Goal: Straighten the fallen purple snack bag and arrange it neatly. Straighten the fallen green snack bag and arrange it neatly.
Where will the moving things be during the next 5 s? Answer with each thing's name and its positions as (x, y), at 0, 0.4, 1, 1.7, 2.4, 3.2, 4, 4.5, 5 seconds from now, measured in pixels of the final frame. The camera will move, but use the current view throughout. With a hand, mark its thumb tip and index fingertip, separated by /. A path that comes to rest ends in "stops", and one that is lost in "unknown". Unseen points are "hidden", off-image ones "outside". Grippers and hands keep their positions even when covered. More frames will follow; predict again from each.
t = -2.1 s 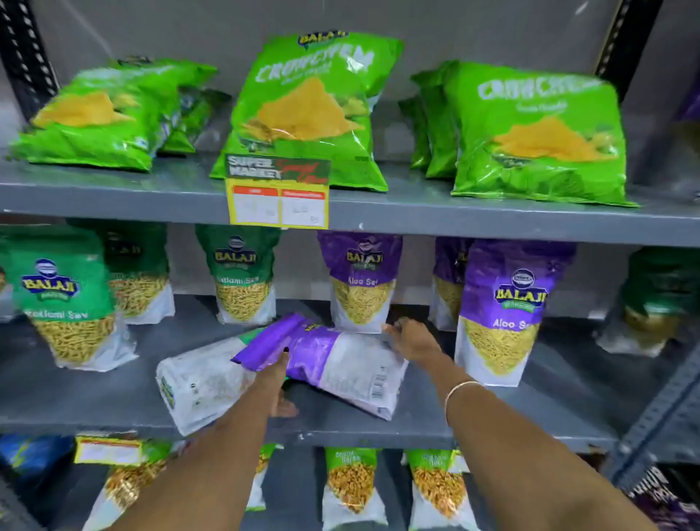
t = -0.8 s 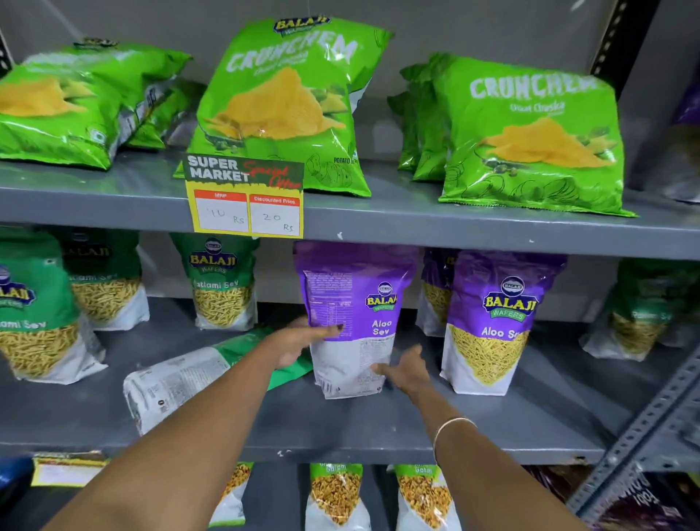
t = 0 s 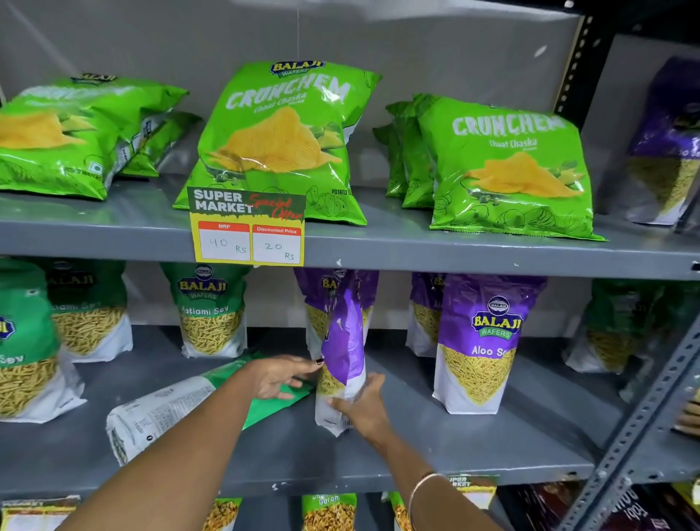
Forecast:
purple Aloo Sev snack bag: (342, 353) (350, 347) (353, 342) stops
green Ratlami Sev snack bag: (195, 405) (195, 405) (195, 405) (214, 410) (174, 396) (179, 341) (193, 348) (199, 350) (199, 344)
left hand: (324, 368)/(322, 365) (341, 375)/(321, 346) (329, 385)/(319, 364) (220, 374)/(207, 374) (152, 406)/(143, 401) (167, 387)/(159, 362) (173, 377)/(179, 367) (171, 390)/(170, 357) (178, 389)/(168, 366)
right hand: (327, 405)/(357, 382) (368, 396)/(376, 372) (362, 391)/(369, 362) (348, 425)/(362, 434) (231, 373)/(228, 374) (214, 383)/(235, 367) (169, 414)/(202, 393) (192, 407)/(241, 374) (192, 399)/(226, 372)

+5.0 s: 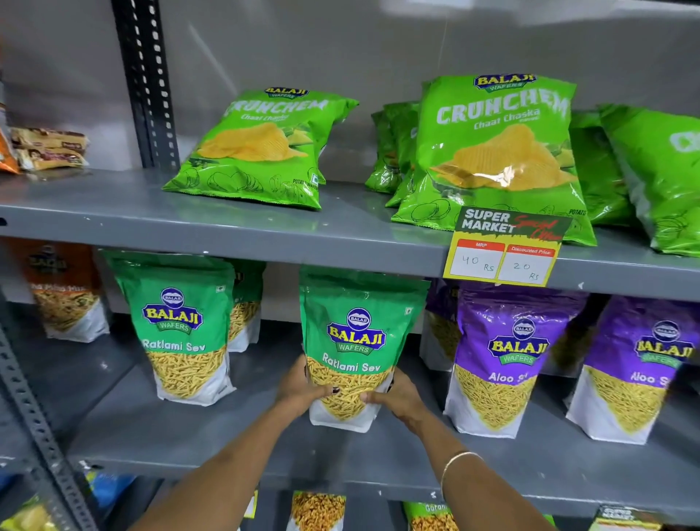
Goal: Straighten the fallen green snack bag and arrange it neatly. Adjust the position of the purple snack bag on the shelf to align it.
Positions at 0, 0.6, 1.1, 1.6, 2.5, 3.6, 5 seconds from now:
green Ratlami Sev snack bag: (353, 347) (361, 345) (361, 345) (361, 345) (361, 345) (334, 374) (325, 382)
green Ratlami Sev snack bag: (178, 326) (178, 326) (189, 335) (166, 365) (160, 378) stops
left hand: (333, 389)/(319, 366) (164, 384)/(149, 390) (154, 383)/(151, 366) (122, 421)/(119, 400) (198, 465)/(169, 494) (312, 431)/(294, 408) (478, 425)/(441, 400)
right hand: (354, 401)/(365, 375) (229, 400)/(257, 396) (179, 385)/(215, 363) (148, 423)/(199, 388) (284, 411)/(336, 399) (337, 435)/(359, 398) (507, 422)/(536, 399)

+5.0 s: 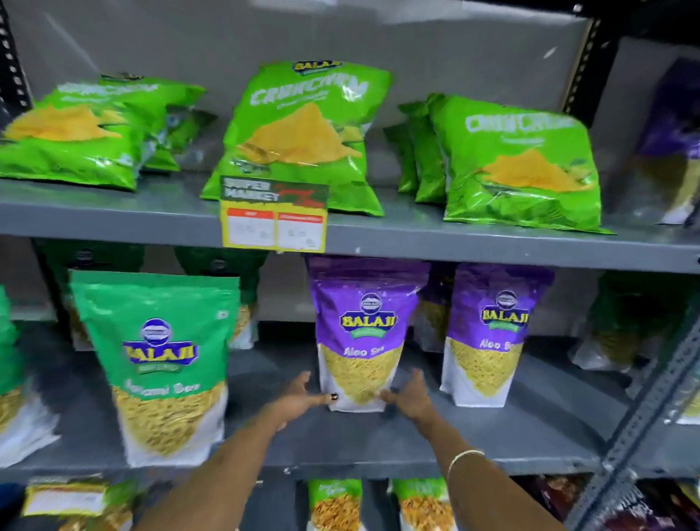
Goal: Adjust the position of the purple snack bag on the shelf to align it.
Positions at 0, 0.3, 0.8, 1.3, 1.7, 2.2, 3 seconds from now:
purple Aloo Sev snack bag: (364, 333) (365, 339) (366, 361) (368, 369) stops
purple Aloo Sev snack bag: (491, 335) (491, 335) (491, 335) (491, 335) (491, 335) (475, 337) (503, 363)
left hand: (338, 399)/(315, 380) (344, 395)/(335, 379) (345, 426)/(326, 412) (347, 442)/(326, 424) (418, 457)/(397, 472) (472, 378)/(451, 361) (506, 418)/(481, 403)
right hand: (374, 395)/(409, 373) (372, 395)/(385, 368) (374, 429)/(386, 403) (376, 438)/(393, 407) (443, 411)/(474, 388) (494, 376)/(496, 360) (529, 421)/(521, 396)

